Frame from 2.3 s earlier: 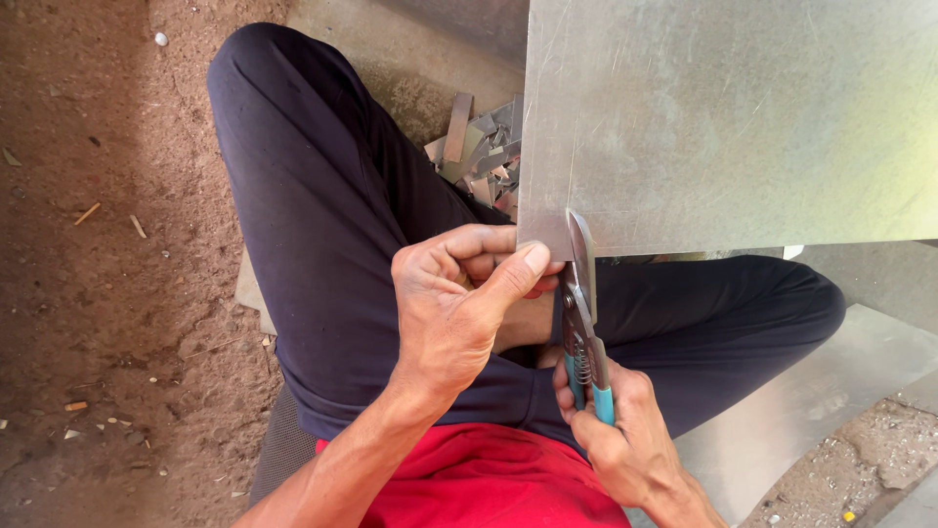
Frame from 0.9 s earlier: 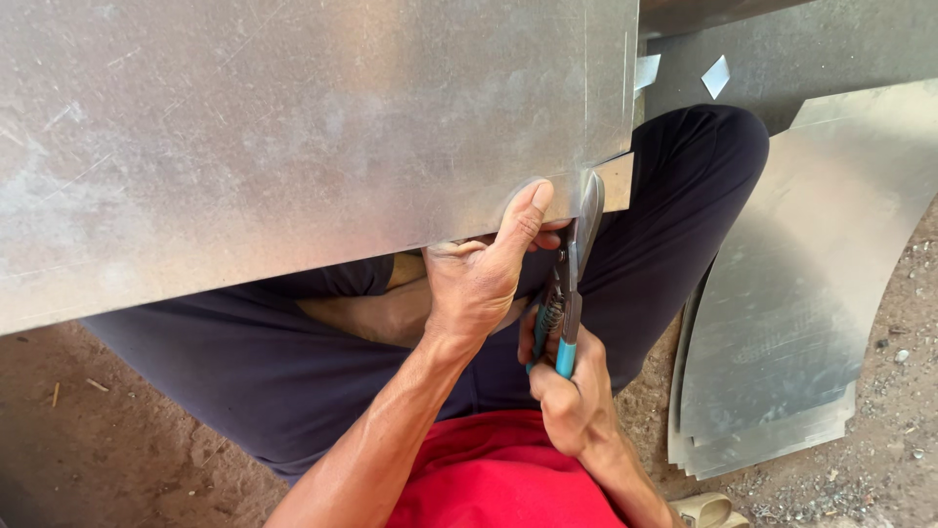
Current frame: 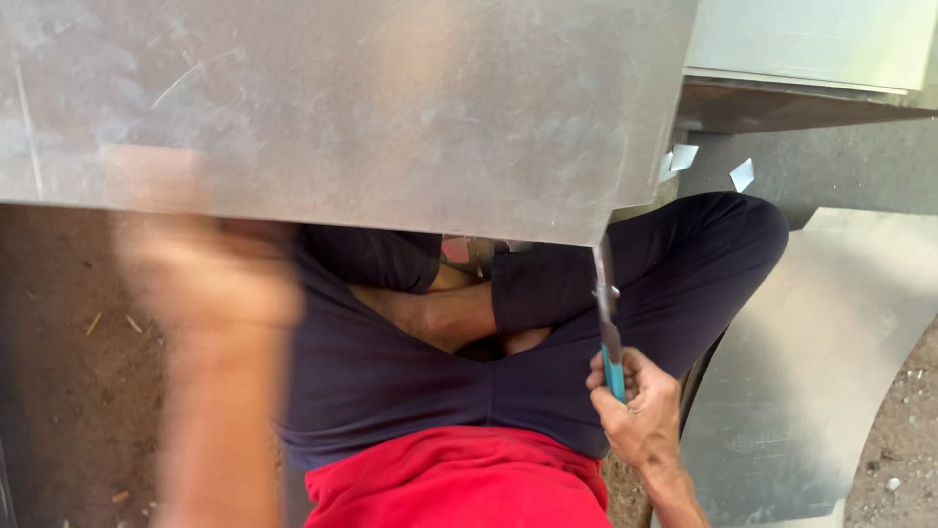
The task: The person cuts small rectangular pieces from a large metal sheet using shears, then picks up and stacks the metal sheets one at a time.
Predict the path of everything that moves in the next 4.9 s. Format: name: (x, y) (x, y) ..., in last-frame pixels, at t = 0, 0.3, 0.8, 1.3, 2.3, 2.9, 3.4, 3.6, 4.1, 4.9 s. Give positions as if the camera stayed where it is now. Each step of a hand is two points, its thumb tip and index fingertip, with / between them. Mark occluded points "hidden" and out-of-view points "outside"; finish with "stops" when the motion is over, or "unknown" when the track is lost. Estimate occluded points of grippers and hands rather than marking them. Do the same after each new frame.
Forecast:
teal-handled metal shears: (608, 323) (563, 320) (495, 280) (509, 290) (608, 321) (619, 315) (630, 321) (712, 339) (567, 323) (474, 269)
large metal sheet: (344, 106) (578, 84) (542, 80) (541, 91) (458, 119) (461, 112) (411, 82) (451, 75) (546, 59) (504, 49)
left hand: (223, 174)/(248, 162) (351, 199)/(364, 203) (404, 218)/(416, 210) (410, 151)/(406, 186) (614, 228)/(617, 223) (627, 221)/(624, 214) (630, 215)/(629, 203) unknown
right hand: (604, 382)/(598, 368) (558, 399)/(540, 371) (502, 385)/(476, 326) (508, 366)/(505, 363) (570, 393)/(561, 334) (585, 372)/(585, 363) (618, 388)/(616, 376) (640, 390)/(637, 378) (559, 407)/(548, 396) (474, 372)/(457, 328)

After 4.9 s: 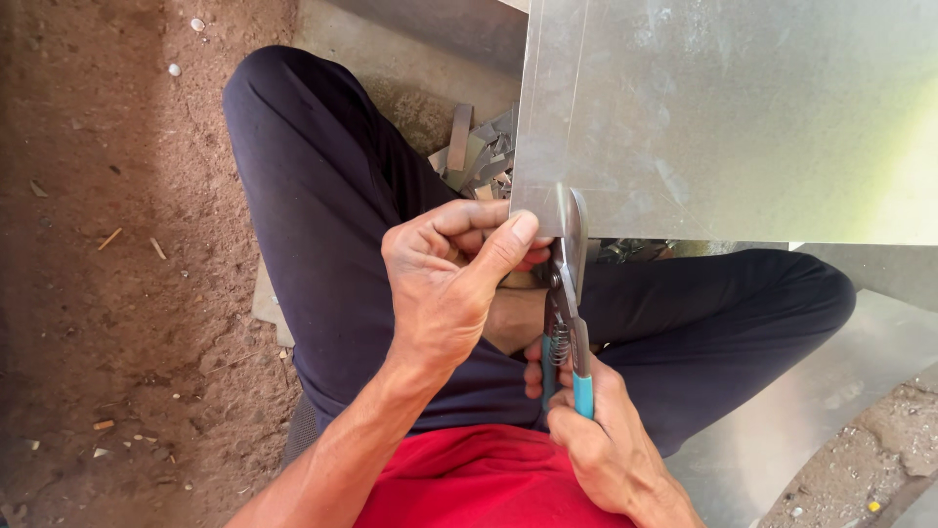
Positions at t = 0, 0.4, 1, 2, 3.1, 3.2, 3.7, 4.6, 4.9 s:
teal-handled metal shears: (567, 305) (572, 304) (669, 370) (658, 337) (575, 312) (561, 313) (552, 292) (659, 371) (645, 353)
large metal sheet: (730, 117) (749, 123) (529, 71) (540, 131) (760, 108) (745, 111) (706, 124) (653, 107) (570, 96)
left hand: (521, 223)/(526, 214) (569, 101)/(533, 158) (666, 252)/(666, 266) (706, 260)/(705, 249) (512, 211)/(517, 205) (510, 210)/(512, 197) (510, 205)/(510, 195) (661, 203)/(630, 265) (720, 270)/(713, 264)
right hand: (561, 415)/(535, 360) (554, 398)/(551, 393) (637, 451)/(611, 390) (627, 388)/(625, 383) (574, 420)/(543, 368) (560, 419)/(524, 360) (544, 396)/(521, 350) (643, 453)/(611, 400) (614, 419)/(600, 358)

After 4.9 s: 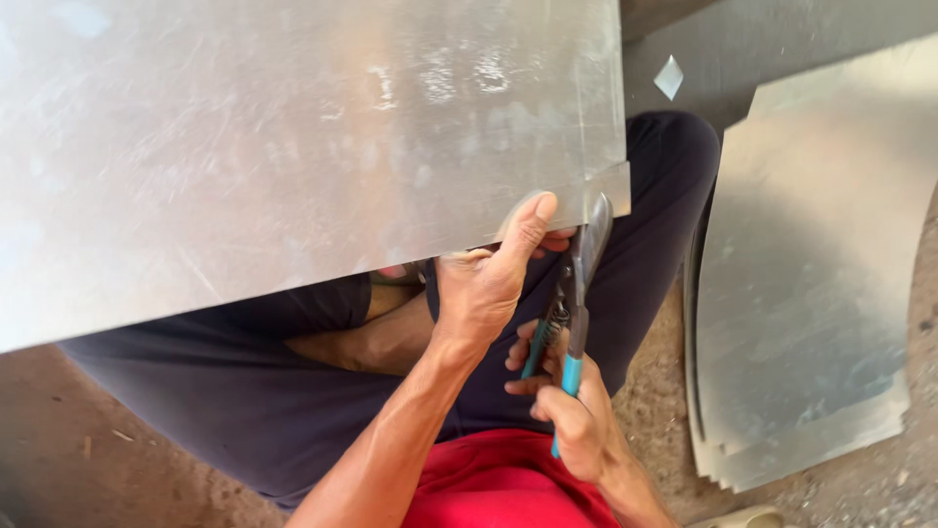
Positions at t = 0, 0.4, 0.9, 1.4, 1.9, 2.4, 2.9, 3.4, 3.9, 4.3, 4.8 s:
teal-handled metal shears: (573, 305) (568, 293) (594, 301) (531, 362) (531, 362) (531, 362) (517, 322) (569, 312) (411, 301) (334, 308) (348, 295)
large metal sheet: (308, 139) (315, 153) (266, 135) (82, 116) (622, 132) (772, 252) (800, 208) stops
left hand: (543, 210)/(550, 200) (539, 212)/(540, 198) (533, 174)/(526, 183) (105, 283)/(140, 247) (501, 247)/(488, 270) (733, 252)/(727, 248) outside outside (189, 281)/(207, 261) (181, 284)/(198, 265) (134, 261)/(156, 265)
right hand: (548, 395)/(525, 335) (550, 384)/(533, 351) (608, 362)/(617, 343) (491, 220)/(477, 210) (760, 416)/(759, 414) (732, 446)/(726, 441) (544, 378)/(572, 326) (599, 363)/(582, 340) (473, 411)/(438, 345) (385, 420)/(366, 351) (400, 383)/(389, 369)

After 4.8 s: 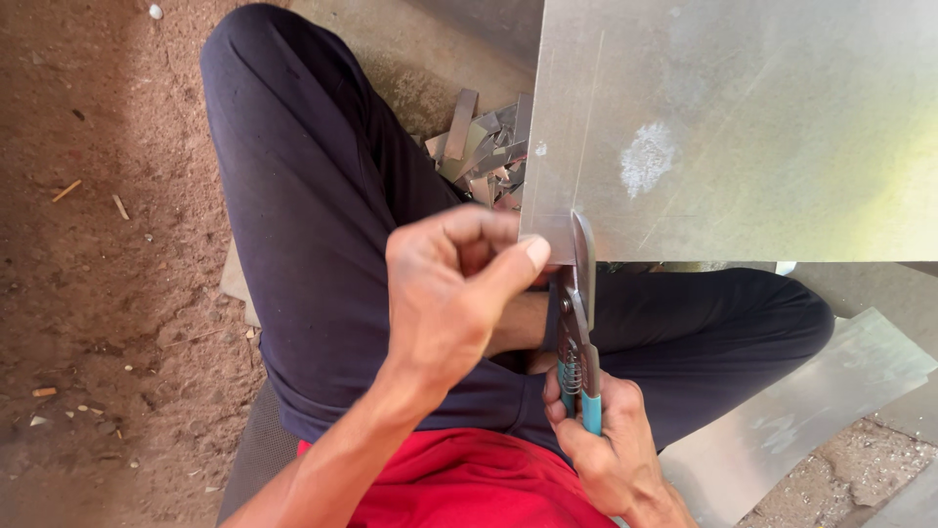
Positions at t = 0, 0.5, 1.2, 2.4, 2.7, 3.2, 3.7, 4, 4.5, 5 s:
teal-handled metal shears: (579, 326) (644, 375) (683, 373) (668, 374) (621, 357) (592, 328) (594, 326) (603, 335) (683, 392) (688, 363)
large metal sheet: (736, 129) (724, 124) (597, 153) (608, 111) (820, 157) (772, 160) (762, 171) (815, 178) (610, 126) (625, 153)
left hand: (552, 221)/(543, 227) (580, 191)/(573, 251) (720, 294)/(716, 278) (346, 88)/(386, 76) (497, 208)/(511, 218) (566, 247)/(570, 237) (574, 228)/(566, 240) (648, 97)/(596, 176) (738, 286)/(732, 280) (735, 291)/(730, 282)
right hand: (565, 421)/(553, 401) (654, 471)/(608, 415) (632, 454)/(619, 382) (631, 428)/(627, 425) (599, 435)/(582, 411) (577, 447)/(544, 367) (574, 417)/(564, 404) (588, 418)/(585, 412) (631, 459)/(615, 390) (643, 440)/(627, 394)

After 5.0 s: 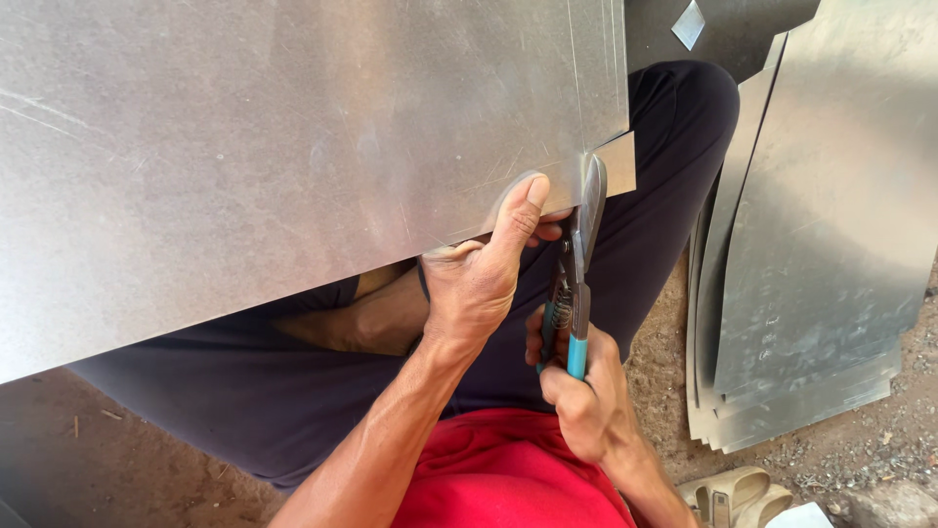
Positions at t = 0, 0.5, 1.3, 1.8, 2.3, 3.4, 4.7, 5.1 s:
teal-handled metal shears: (573, 279) (603, 261) (575, 278) (406, 298) (403, 284) (555, 283) (575, 248) (529, 277)
large metal sheet: (308, 144) (264, 139) (229, 83) (268, 69) (251, 91) (263, 127) (176, 110) (355, 42)
left hand: (539, 196)/(542, 183) (539, 164)/(528, 150) (81, 219)/(133, 224) (214, 286)/(233, 263) (235, 275)/(247, 257) (508, 186)/(517, 179) (459, 208)/(438, 186) (132, 237)/(176, 244)
right hand: (557, 380)/(537, 336) (620, 336)/(615, 323) (569, 365)/(551, 354) (434, 421)/(397, 356) (427, 393)/(404, 363) (536, 376)/(513, 314) (580, 334)/(576, 326) (534, 359)/(521, 347)

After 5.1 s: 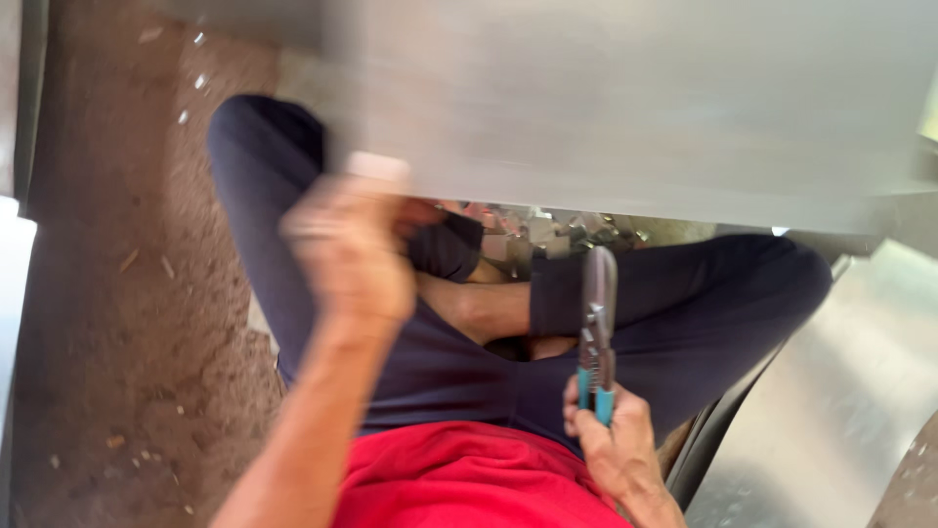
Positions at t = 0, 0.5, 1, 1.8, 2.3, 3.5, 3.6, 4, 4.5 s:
teal-handled metal shears: (596, 337) (533, 289) (540, 290) (655, 379) (651, 332) (576, 373) stops
large metal sheet: (630, 106) (668, 107) (662, 118) (521, 98) (523, 125) (468, 7) (438, 1) (739, 220) (769, 415)
left hand: (377, 159)/(396, 180) (474, 201)/(481, 195) (474, 198)/(482, 198) (698, 249)/(697, 247) (698, 247)/(696, 241) (228, 42)/(238, 37) (166, 29)/(182, 47) (650, 258)/(623, 286) (768, 395)/(751, 369)
right hand: (581, 409)/(568, 396) (520, 391)/(496, 325) (527, 372)/(517, 363) (621, 436)/(606, 379) (637, 397)/(627, 351) (646, 216)/(622, 216) (640, 228)/(628, 234) (732, 481)/(728, 476) outside

